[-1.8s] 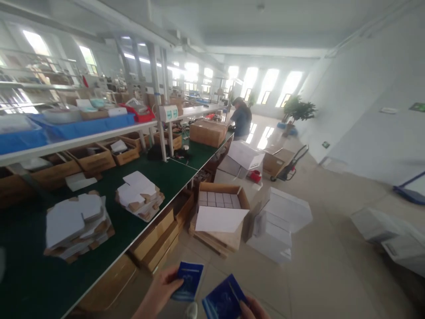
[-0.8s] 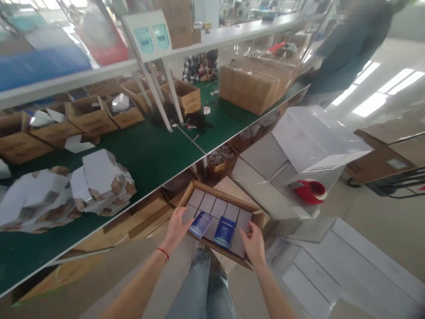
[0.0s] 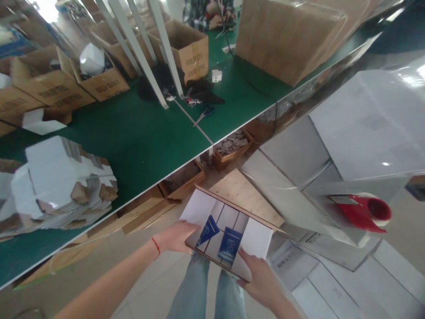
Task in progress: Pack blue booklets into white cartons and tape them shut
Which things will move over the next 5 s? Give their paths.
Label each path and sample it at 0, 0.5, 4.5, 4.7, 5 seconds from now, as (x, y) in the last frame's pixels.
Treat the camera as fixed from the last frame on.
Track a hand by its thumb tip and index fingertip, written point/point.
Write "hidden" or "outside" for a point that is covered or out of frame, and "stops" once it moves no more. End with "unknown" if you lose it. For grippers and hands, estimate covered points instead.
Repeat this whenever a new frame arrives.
red tape dispenser: (364, 213) (364, 213) (294, 228) (229, 240) (201, 247)
left hand: (190, 255)/(199, 228) (191, 220)/(187, 215) (191, 221)/(189, 212) (191, 223)/(189, 212) (190, 225)/(188, 214)
right hand: (243, 278)/(239, 251) (246, 226)/(254, 211) (286, 231)/(287, 226) (227, 256)/(230, 252) (199, 260)/(200, 256)

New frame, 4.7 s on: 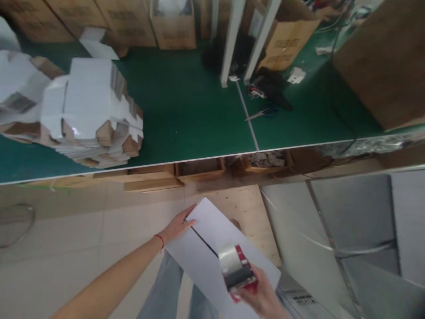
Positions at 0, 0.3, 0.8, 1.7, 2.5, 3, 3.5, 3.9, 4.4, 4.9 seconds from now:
red tape dispenser: (237, 270) (200, 257) (199, 263) (198, 261) (199, 262) (198, 265) (197, 267) (196, 267) (197, 267) (193, 270)
right hand: (233, 293)/(233, 284) (196, 275)/(197, 268) (196, 280)/(198, 274) (198, 282)/(196, 273) (195, 284)/(197, 277) (194, 290)/(197, 283) (194, 292)/(194, 283) (190, 291)/(196, 284) (189, 289)/(195, 283) (183, 293)/(193, 292)

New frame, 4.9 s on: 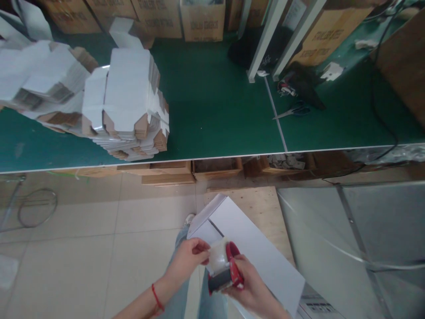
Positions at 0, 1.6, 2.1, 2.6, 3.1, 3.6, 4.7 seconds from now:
red tape dispenser: (224, 267) (224, 270) outside hidden hidden hidden hidden

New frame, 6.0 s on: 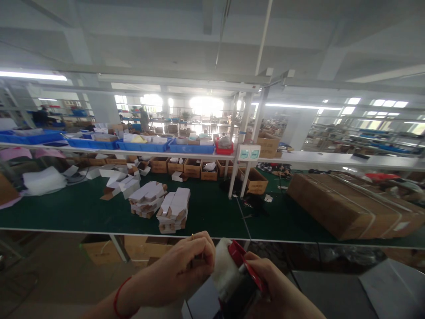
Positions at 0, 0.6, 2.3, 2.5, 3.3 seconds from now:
white carton with small boxes: (203, 303) (203, 303) (203, 303) outside outside
red tape dispenser: (236, 273) (238, 281) hidden (301, 297) outside
left hand: (215, 265)/(208, 270) (230, 278)/(225, 263) (216, 243)/(212, 227) outside/(219, 318) outside
right hand: (236, 318)/(231, 292) outside/(236, 301) unknown

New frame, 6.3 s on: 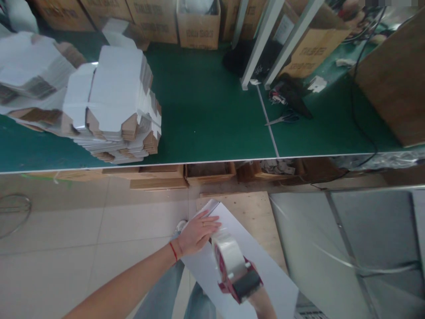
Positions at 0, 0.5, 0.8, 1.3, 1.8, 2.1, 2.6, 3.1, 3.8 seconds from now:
white carton with small boxes: (239, 261) (237, 275) stops
red tape dispenser: hidden (234, 280) (243, 278) (256, 254) (256, 253) (255, 260) (251, 274) (246, 292) hidden
left hand: (212, 233)/(221, 234) (217, 233)/(215, 242) (217, 235)/(213, 242) (219, 251)/(215, 256) (231, 268)/(230, 262) (223, 250)/(222, 257) (195, 207)/(194, 210) (170, 197)/(173, 201) unknown

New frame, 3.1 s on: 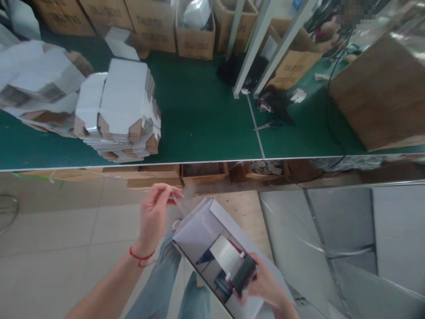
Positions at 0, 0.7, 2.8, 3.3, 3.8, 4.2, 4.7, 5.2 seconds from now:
red tape dispenser: (233, 265) hidden outside outside outside (322, 297) (283, 252) (269, 265)

